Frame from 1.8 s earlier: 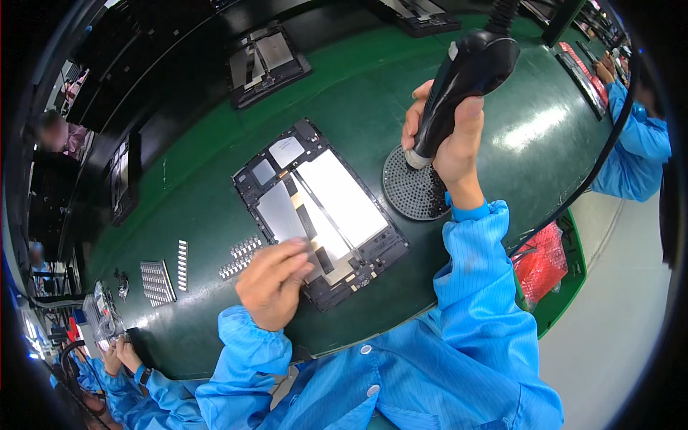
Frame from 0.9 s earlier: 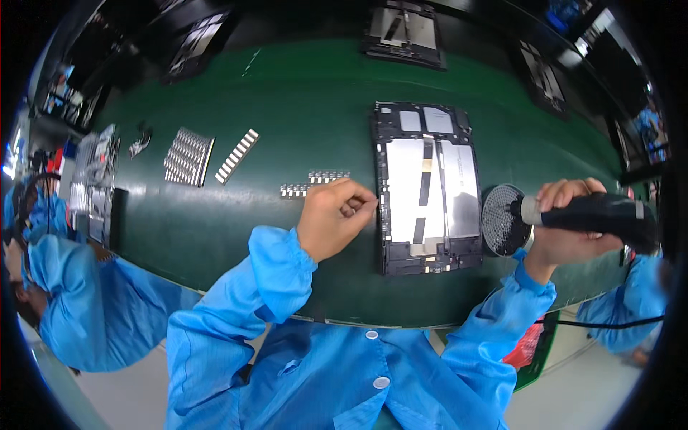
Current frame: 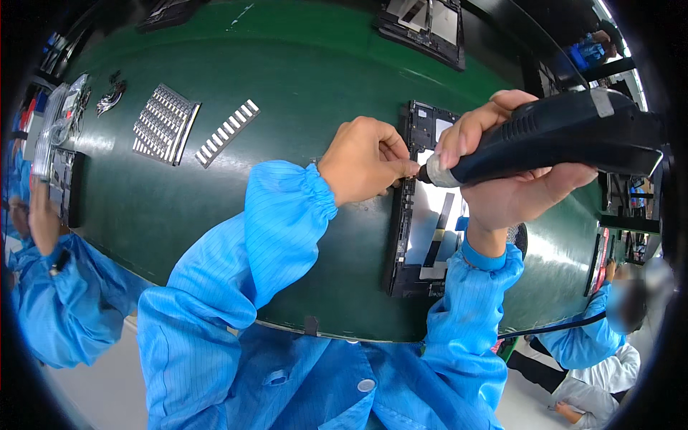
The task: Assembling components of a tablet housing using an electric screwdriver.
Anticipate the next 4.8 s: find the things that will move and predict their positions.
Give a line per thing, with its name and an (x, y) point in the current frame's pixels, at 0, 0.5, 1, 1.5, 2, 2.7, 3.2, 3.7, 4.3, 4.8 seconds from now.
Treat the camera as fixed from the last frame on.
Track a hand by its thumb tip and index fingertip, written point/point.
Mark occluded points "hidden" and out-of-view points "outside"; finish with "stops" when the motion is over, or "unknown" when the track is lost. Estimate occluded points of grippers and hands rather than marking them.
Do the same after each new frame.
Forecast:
black electric screwdriver: (543, 138) (534, 139) (579, 188) (583, 243) (582, 232) (561, 128) (533, 109) (540, 124) outside outside
open tablet housing: (435, 199) (435, 199) (435, 199) (435, 199) (435, 199) (435, 199) (435, 199) (435, 199) (442, 199) (409, 47)
notched strip of metal clips: hidden hidden hidden (323, 178) (311, 186) (332, 179) (323, 166) (323, 154) (308, 143) (308, 143)
left hand: (413, 169)/(403, 168) (409, 164)/(402, 163) (392, 172)/(385, 160) (295, 194)/(295, 160) (293, 189)/(291, 167) (335, 174)/(340, 162) (325, 149)/(326, 143) (313, 141)/(322, 130) (415, 309)/(437, 289) (395, 99)/(410, 72)
right hand: (597, 188)/(491, 84) (588, 206)/(474, 97) (612, 242)/(544, 114) (595, 270)/(573, 208) (589, 257)/(558, 196) (603, 175)/(498, 75) (579, 148)/(473, 69) (567, 185)/(460, 89) unknown

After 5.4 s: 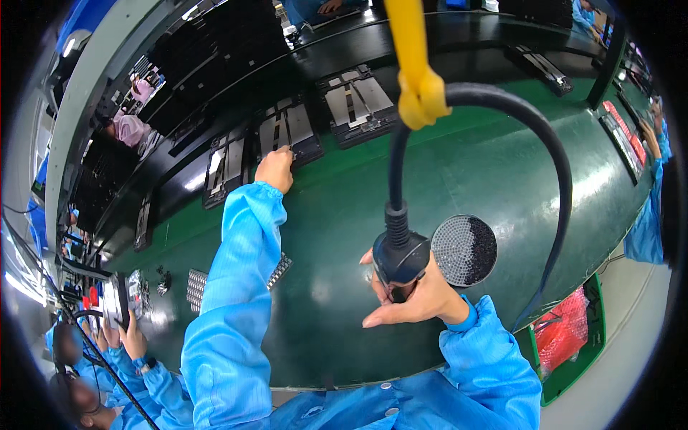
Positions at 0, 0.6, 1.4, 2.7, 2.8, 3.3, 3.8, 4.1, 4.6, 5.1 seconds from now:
black electric screwdriver: (398, 258) (339, 250) (486, 178) (524, 198) (512, 197) (474, 221) (439, 238) (362, 238) (303, 224) (307, 223)
open tablet housing: (288, 131) (269, 140) (248, 150) stops
open tablet housing: (357, 104) (356, 99) (360, 260) (379, 278) stops
left hand: (283, 166)/(288, 159) (317, 130)/(325, 106) (346, 336)/(345, 313) (316, 281)/(317, 273) (323, 287)/(324, 280) (327, 267)/(328, 261) (334, 264)/(331, 260) (336, 263)/(329, 261) (336, 263)/(333, 267) (336, 263)/(334, 266)
right hand: (367, 324)/(366, 267) (348, 285)/(360, 254) (420, 224)/(446, 192) (477, 189)/(500, 169) (470, 189)/(492, 168) (425, 212)/(452, 183) (396, 229)/(420, 198) (322, 246)/(338, 208) (278, 246)/(284, 220) (279, 251)/(286, 226)

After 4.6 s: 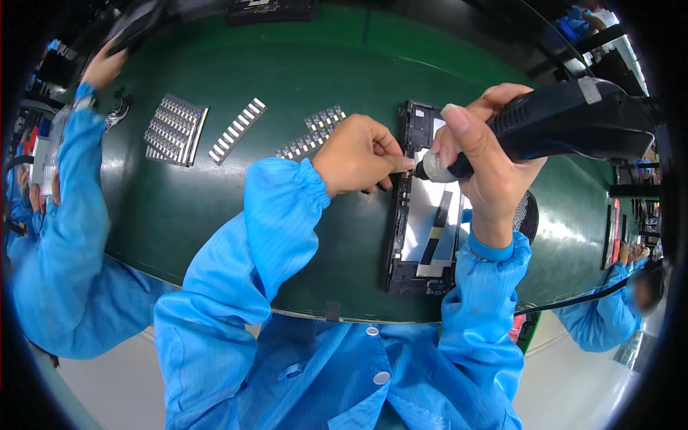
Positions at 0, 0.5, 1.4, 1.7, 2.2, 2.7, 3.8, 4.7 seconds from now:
black electric screwdriver: (537, 127) (535, 128) (610, 228) (593, 211) (588, 202) (581, 184) (531, 138) (567, 217)
open tablet housing: (432, 199) (432, 199) (432, 199) (432, 199) (432, 199) (432, 199) (432, 199) (415, 18)
left hand: (410, 165)/(397, 166) (409, 166)/(398, 166) (402, 168)/(387, 166) (395, 189)/(381, 179) (385, 184)/(377, 179) (399, 170)/(391, 176) (403, 174)/(399, 179) (391, 60)/(400, 38)
right hand: (449, 114)/(480, 91) (433, 119)/(466, 97) (593, 199)/(607, 187) (569, 184)/(581, 185) (555, 174)/(566, 175) (545, 156)/(571, 134) (428, 126)/(462, 104) (530, 196)/(556, 192)

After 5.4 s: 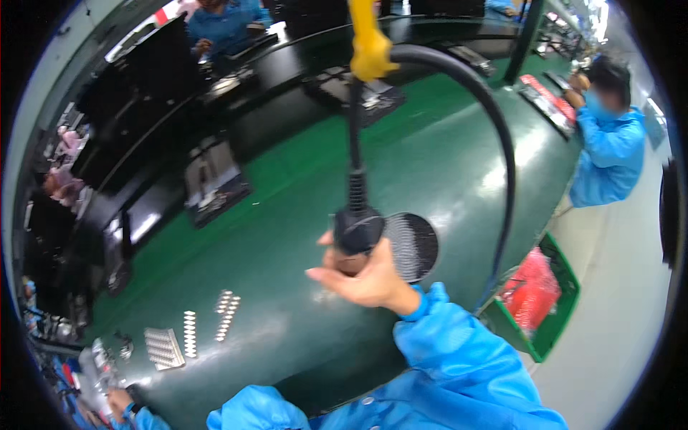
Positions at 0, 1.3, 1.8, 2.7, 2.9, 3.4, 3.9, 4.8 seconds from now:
black electric screwdriver: (355, 239) (389, 184) (331, 210) (307, 238) (321, 220) (327, 223) (327, 220) (332, 240)
right hand: (321, 272)/(331, 240) (356, 256)/(379, 210) (316, 262)/(332, 240) (303, 274)/(304, 260) (301, 265)/(307, 257) (315, 268)/(320, 261) (236, 331)/(235, 322) (313, 277)/(316, 261)

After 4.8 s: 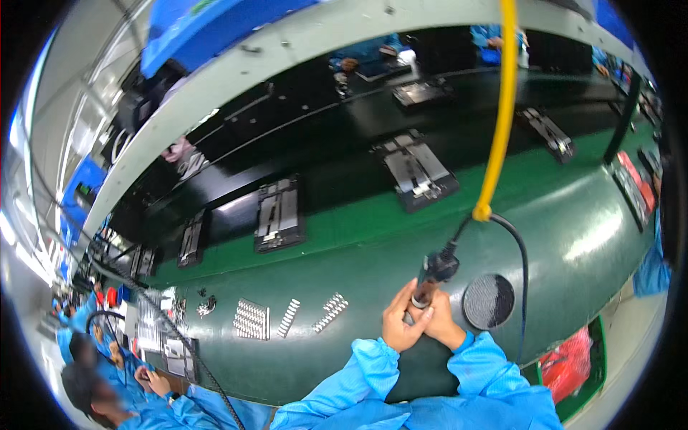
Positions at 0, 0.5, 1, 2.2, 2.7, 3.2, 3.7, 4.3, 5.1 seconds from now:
black electric screwdriver: (432, 279) (409, 277) (427, 291) (418, 298) (468, 271) (485, 270) (487, 271) (487, 278) (531, 253)
open tablet housing: (416, 169) (416, 169) (416, 169) (380, 187) (396, 301) (400, 322) (414, 319) stops
left hand: (429, 310)/(413, 283) (421, 314)/(406, 285) (389, 311)/(393, 278) (360, 225)/(365, 200) (385, 361)/(388, 339) (399, 383)/(376, 352) (334, 307)/(319, 300) (345, 305)/(340, 306) (399, 318)/(396, 320)
right hand: (408, 303)/(414, 292) (401, 306)/(411, 285) (411, 314)/(416, 295) (413, 316)/(417, 299) (437, 294)/(447, 277) (448, 285)/(458, 267) (452, 283)/(463, 265) (442, 303)/(460, 270) (491, 262)/(504, 253)

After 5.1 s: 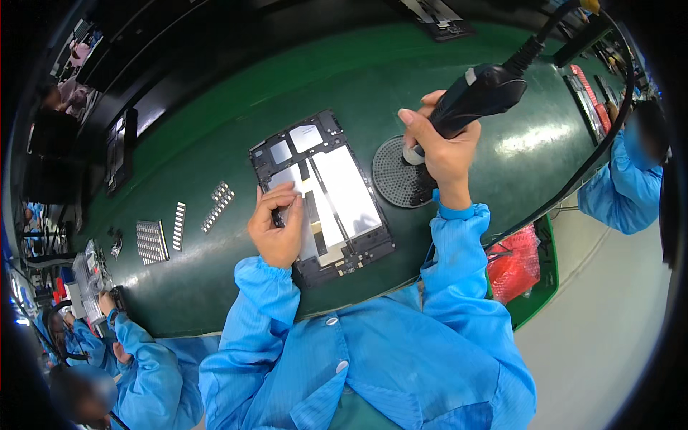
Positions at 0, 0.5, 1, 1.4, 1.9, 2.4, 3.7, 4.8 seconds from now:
black electric screwdriver: (464, 105) (452, 99) (475, 126) (420, 115) (345, 137) (298, 129) (270, 157) (451, 101)
notched strip of metal clips: (218, 205) (218, 205) (218, 205) (218, 205) (218, 205) (218, 205) (218, 205) (245, 205)
left hand: (297, 200)/(292, 202) (299, 197)/(295, 194) (299, 203)/(297, 200) (234, 191)/(249, 184) (264, 206)/(270, 201) (277, 192)/(276, 188) (281, 187)/(279, 188) (247, 204)/(233, 193)
right hand: (405, 114)/(424, 103) (393, 112)/(410, 102) (407, 127)/(431, 108) (353, 126)/(376, 90) (290, 165)/(301, 127) (250, 177)/(252, 144) (232, 184)/(234, 159) (391, 109)/(410, 96)

